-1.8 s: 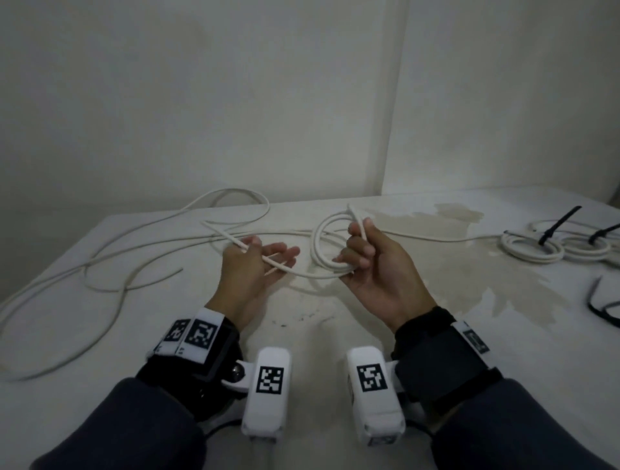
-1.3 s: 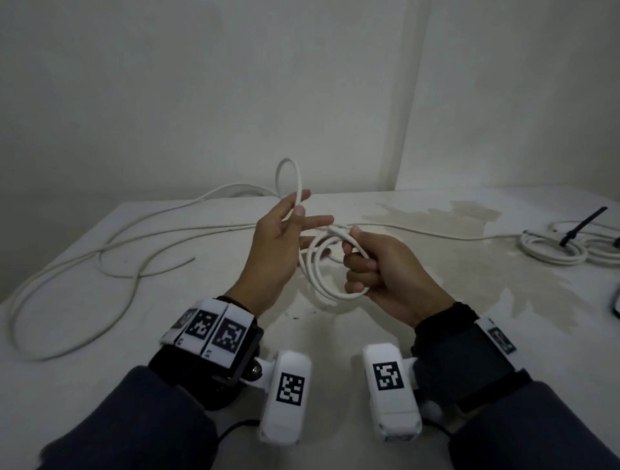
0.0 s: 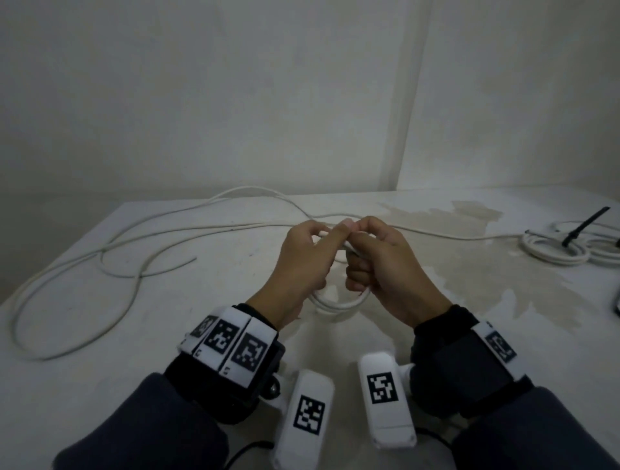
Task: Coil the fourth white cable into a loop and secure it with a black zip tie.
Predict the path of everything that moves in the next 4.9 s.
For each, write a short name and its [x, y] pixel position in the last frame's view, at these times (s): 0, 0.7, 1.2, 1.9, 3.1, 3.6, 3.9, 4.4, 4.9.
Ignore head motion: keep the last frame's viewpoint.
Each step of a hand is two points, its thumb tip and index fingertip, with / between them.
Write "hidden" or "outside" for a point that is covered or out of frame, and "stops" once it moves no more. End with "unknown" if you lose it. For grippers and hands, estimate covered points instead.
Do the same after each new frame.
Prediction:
white cable: [339, 273] [329, 265] [331, 252] [355, 230] [352, 256] [339, 262] [331, 267] [333, 250] [330, 251]
left hand: [350, 219]/[343, 240] [340, 214]/[327, 237] [316, 199]/[318, 222] [326, 259]/[325, 270] [327, 219]/[344, 209] [345, 213]/[352, 236] [348, 225]/[350, 240] [353, 213]/[350, 215] [332, 201]/[329, 220]
right hand: [343, 230]/[354, 240] [336, 260]/[350, 239] [337, 222]/[328, 249] [395, 198]/[387, 215] [372, 214]/[367, 240] [348, 223]/[339, 196] [346, 228]/[337, 207] [354, 222]/[373, 238] [351, 223]/[334, 244]

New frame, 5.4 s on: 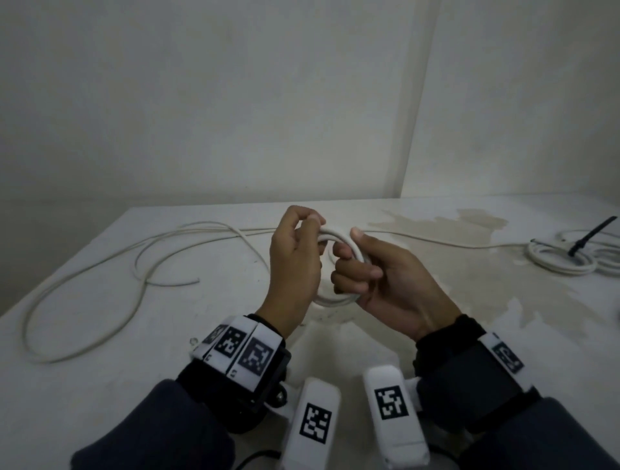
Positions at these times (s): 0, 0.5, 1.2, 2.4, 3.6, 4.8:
white cable: [336, 266] [373, 239] [404, 235] [341, 271] [334, 279] [324, 279]
left hand: [309, 218]/[321, 226] [315, 227]/[308, 238] [307, 239]/[314, 226] [316, 219]/[322, 195] [334, 237]/[325, 233] [323, 231]/[323, 249]
right hand: [349, 227]/[345, 254] [406, 209]/[402, 225] [437, 217]/[441, 226] [362, 232]/[366, 255] [353, 230]/[355, 235] [348, 235]/[380, 227]

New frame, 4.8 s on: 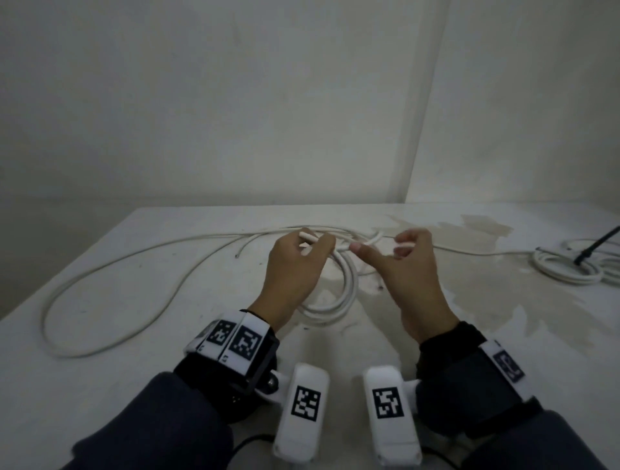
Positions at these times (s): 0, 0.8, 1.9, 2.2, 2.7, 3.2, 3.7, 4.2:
white cable: [329, 283] [317, 252] [351, 294] [336, 269] [300, 216] [329, 223] [337, 234] [350, 234]
left hand: [329, 236]/[328, 253] [303, 213]/[304, 230] [373, 227]/[354, 264] [346, 209]/[335, 249] [271, 169]/[276, 203] [298, 177]/[313, 219] [306, 189]/[324, 228] [315, 210]/[351, 230]
right hand: [354, 240]/[386, 233] [346, 248]/[326, 254] [348, 259]/[344, 277] [353, 243]/[347, 277] [331, 203]/[318, 212] [342, 215]/[328, 213] [373, 202]/[354, 234] [382, 197]/[372, 221]

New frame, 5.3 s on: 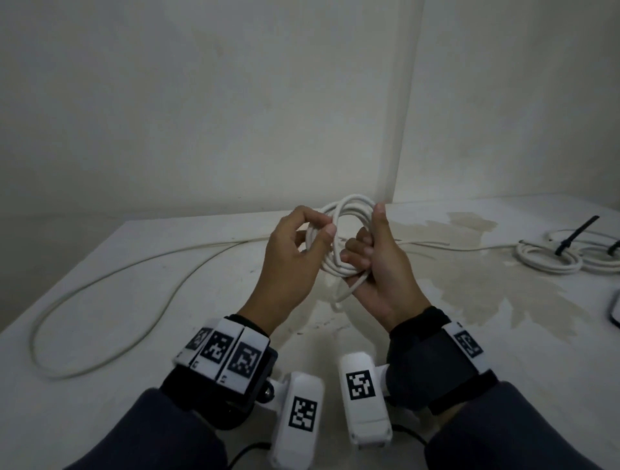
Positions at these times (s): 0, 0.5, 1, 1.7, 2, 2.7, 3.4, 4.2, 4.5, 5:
white cable: [343, 235] [331, 241] [337, 247] [341, 247] [348, 255] [373, 240] [337, 256] [345, 256] [333, 251] [313, 254]
left hand: [330, 226]/[332, 227] [314, 234]/[306, 215] [325, 236]/[329, 211] [322, 240]/[317, 206] [339, 243]/[334, 215] [337, 254]/[335, 244] [319, 221]/[345, 212] [328, 222]/[344, 208] [322, 221]/[340, 211] [319, 214]/[335, 209]
right hand: [378, 205]/[371, 241] [366, 204]/[351, 239] [363, 207]/[359, 244] [360, 220]/[357, 221] [362, 208]/[366, 236] [415, 210]/[388, 219] [363, 216]/[357, 241] [356, 220]/[341, 221] [350, 214]/[343, 226] [352, 212]/[360, 200]

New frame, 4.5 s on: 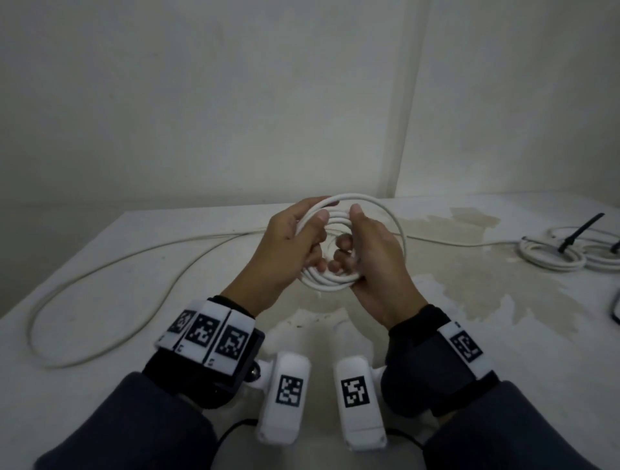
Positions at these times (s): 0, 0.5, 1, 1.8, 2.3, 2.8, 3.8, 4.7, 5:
white cable: [334, 244] [314, 247] [313, 226] [341, 238] [333, 241] [342, 236] [319, 262] [289, 239] [310, 253]
left hand: [324, 213]/[342, 203] [322, 205]/[338, 201] [296, 183]/[310, 176] [323, 212]/[340, 223] [308, 211]/[325, 207] [335, 203]/[342, 203] [293, 203]/[317, 218] [244, 195]/[265, 210] [269, 209]/[285, 231]
right hand: [352, 207]/[345, 218] [354, 205]/[363, 192] [349, 210]/[332, 201] [372, 215]/[353, 209] [354, 220]/[339, 213] [357, 227]/[344, 217] [333, 230]/[327, 229] [353, 235]/[355, 234] [361, 220]/[356, 222]

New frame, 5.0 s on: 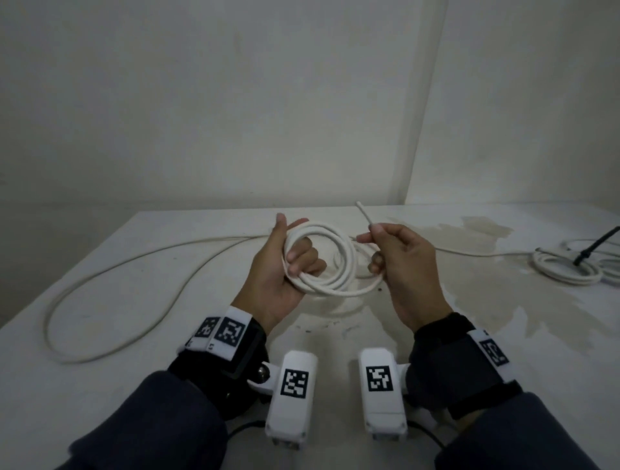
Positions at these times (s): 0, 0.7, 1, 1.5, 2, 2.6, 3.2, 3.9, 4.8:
white cable: [322, 259] [333, 273] [361, 259] [403, 244] [352, 254] [332, 266] [343, 279] [342, 289] [379, 302]
left hand: [282, 214]/[298, 236] [308, 214]/[327, 251] [317, 227]/[326, 254] [341, 252]/[356, 253] [316, 226]/[332, 231] [315, 236]/[336, 219] [323, 239]/[351, 240] [336, 253]/[350, 260] [368, 249]/[376, 271]
right hand: [374, 227]/[369, 229] [349, 229]/[342, 234] [396, 229]/[390, 230] [433, 239]/[430, 233] [382, 225]/[375, 225] [356, 233]/[351, 232] [352, 249]/[356, 249] [351, 253]/[347, 254] [383, 266]/[397, 266]

